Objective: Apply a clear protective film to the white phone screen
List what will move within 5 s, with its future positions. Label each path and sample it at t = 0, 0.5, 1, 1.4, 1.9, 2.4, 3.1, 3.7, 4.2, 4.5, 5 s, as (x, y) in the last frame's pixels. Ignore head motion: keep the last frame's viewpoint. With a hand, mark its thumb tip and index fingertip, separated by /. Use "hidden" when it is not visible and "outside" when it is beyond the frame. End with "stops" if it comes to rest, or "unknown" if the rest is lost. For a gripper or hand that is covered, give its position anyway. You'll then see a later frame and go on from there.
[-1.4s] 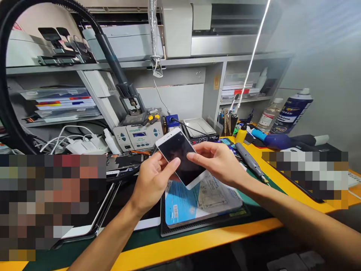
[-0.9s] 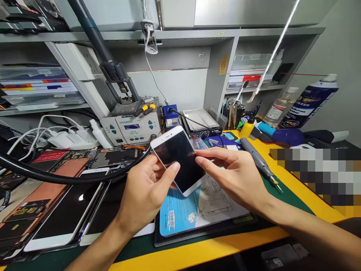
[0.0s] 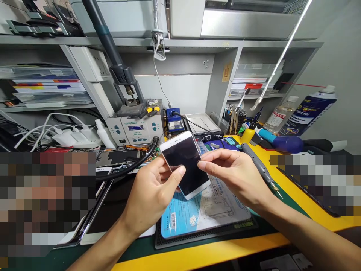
white smartphone: (185, 165) (189, 175) (189, 187) (202, 188) stops
clear protective film: (186, 163) (190, 166) (201, 148) (200, 153) (203, 157) (206, 182) (196, 195) (198, 192) (202, 195) (201, 183) (204, 174)
left hand: (187, 167)/(184, 158) (189, 170)/(187, 162) (185, 173)/(172, 185) (188, 157)/(186, 156) (212, 168)/(213, 179) (206, 180)/(201, 200) (205, 189)/(193, 209) (208, 184)/(198, 204) (210, 178)/(203, 192) (198, 167)/(197, 177) (198, 167)/(198, 178)
right hand: (199, 169)/(202, 164) (199, 166)/(202, 165) (214, 149)/(213, 149) (221, 154)/(215, 156) (218, 170)/(217, 172) (209, 176)/(211, 179) (213, 169)/(216, 175) (224, 149)/(218, 158) (209, 179)/(215, 186) (207, 177)/(216, 182) (214, 161)/(222, 178)

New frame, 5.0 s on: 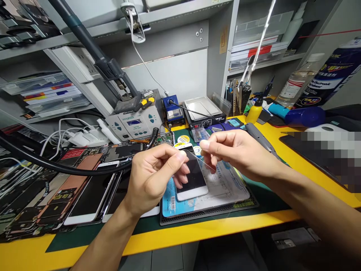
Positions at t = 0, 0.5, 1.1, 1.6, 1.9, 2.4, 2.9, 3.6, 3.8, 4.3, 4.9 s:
clear protective film: (192, 160) (187, 153) (191, 153) (191, 152) (195, 148) (189, 149) (190, 149) (187, 127) (192, 126) (165, 151) (162, 154)
left hand: (185, 155)/(186, 165) (173, 148)/(177, 157) (184, 154)/(189, 154) (186, 156)/(191, 158) (179, 155)/(187, 147) (183, 159)/(186, 148) (181, 161)/(188, 150) (182, 163)/(200, 157) (188, 175)/(187, 157) (186, 163)/(190, 171) (189, 166)/(194, 174)
right hand: (199, 147)/(212, 163) (198, 158)/(204, 165) (201, 163)/(194, 157) (205, 159)/(197, 157) (218, 148)/(209, 145) (218, 145)/(209, 149) (218, 148)/(209, 150) (200, 160)/(193, 164) (206, 149)/(203, 157) (204, 159)/(192, 163) (205, 155)/(190, 159)

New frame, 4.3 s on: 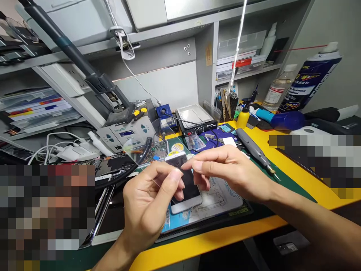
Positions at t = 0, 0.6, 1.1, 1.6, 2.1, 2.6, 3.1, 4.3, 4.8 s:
left hand: (177, 175)/(181, 183) (180, 178)/(185, 186) (178, 174)/(183, 182) (178, 174)/(182, 183) (176, 174)/(180, 184) (177, 175)/(179, 190) (173, 174)/(175, 189) (164, 166)/(168, 176) (165, 167)/(170, 179)
right hand: (193, 171)/(182, 175) (194, 166)/(181, 170) (193, 149)/(186, 165) (189, 168)/(188, 163) (196, 150)/(200, 161) (196, 168)/(189, 165) (196, 159)/(201, 172) (192, 164)/(202, 176) (192, 168)/(199, 175)

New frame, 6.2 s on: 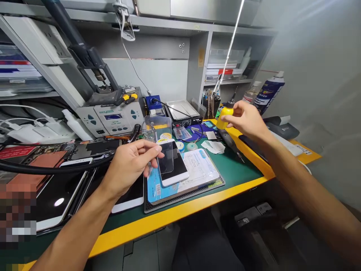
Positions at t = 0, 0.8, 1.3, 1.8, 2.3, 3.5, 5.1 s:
clear protective film: (161, 145) (159, 143) (159, 144) (159, 144) (159, 144) (159, 144) (171, 191)
yellow squeeze bottle: (225, 117) (205, 173) (204, 172) (203, 172) (204, 172) (214, 162) hidden
left hand: (164, 147)/(161, 153) (163, 150)/(160, 152) (163, 150)/(161, 152) (163, 150)/(162, 153) (163, 150)/(162, 153) (162, 150)/(163, 148) (156, 191)/(169, 176)
right hand: (222, 120)/(233, 115) (206, 180)/(213, 175) (204, 180)/(209, 174) (203, 180)/(210, 175) (203, 180)/(210, 175) (208, 169)/(219, 168) unknown

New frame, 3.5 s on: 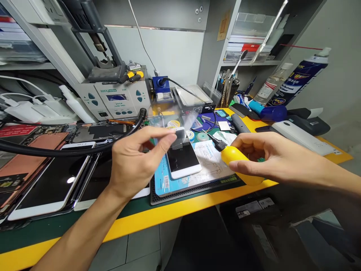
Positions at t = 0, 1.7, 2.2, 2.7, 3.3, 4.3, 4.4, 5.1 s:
clear protective film: (171, 130) (182, 185) (181, 180) (181, 181) (181, 174) (181, 180) stops
yellow squeeze bottle: (235, 157) hidden (314, 119) (258, 117) (251, 117) stops
small white cleaning wipe: (227, 139) (227, 139) (227, 139) (227, 139) (222, 137) (185, 157) (188, 161) (186, 151)
left hand: (174, 139)/(175, 136) (165, 183)/(180, 168) (166, 179)/(185, 168) (167, 177)/(185, 170) (170, 185)/(181, 166) (175, 189)/(178, 167) stops

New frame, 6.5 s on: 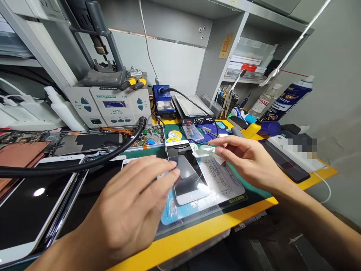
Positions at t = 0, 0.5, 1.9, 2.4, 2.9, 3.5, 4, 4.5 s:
clear protective film: (186, 188) (169, 160) (175, 177) (175, 181) (175, 178) (175, 180) (176, 177) (174, 180)
small white cleaning wipe: (204, 152) (194, 161) (192, 182) (191, 178) (184, 166) (182, 165) (198, 164) (192, 184)
left hand: (159, 191)/(179, 180) (168, 159)/(164, 171) (181, 190)/(180, 162) (185, 193)/(183, 164) (184, 191)/(180, 161) stops
right hand: (215, 150)/(209, 146) (205, 157)/(202, 160) (193, 176)/(190, 183) (194, 173)/(195, 183) (191, 165)/(190, 171) (190, 166)/(187, 170) (198, 169)/(201, 173) (201, 188)/(201, 197)

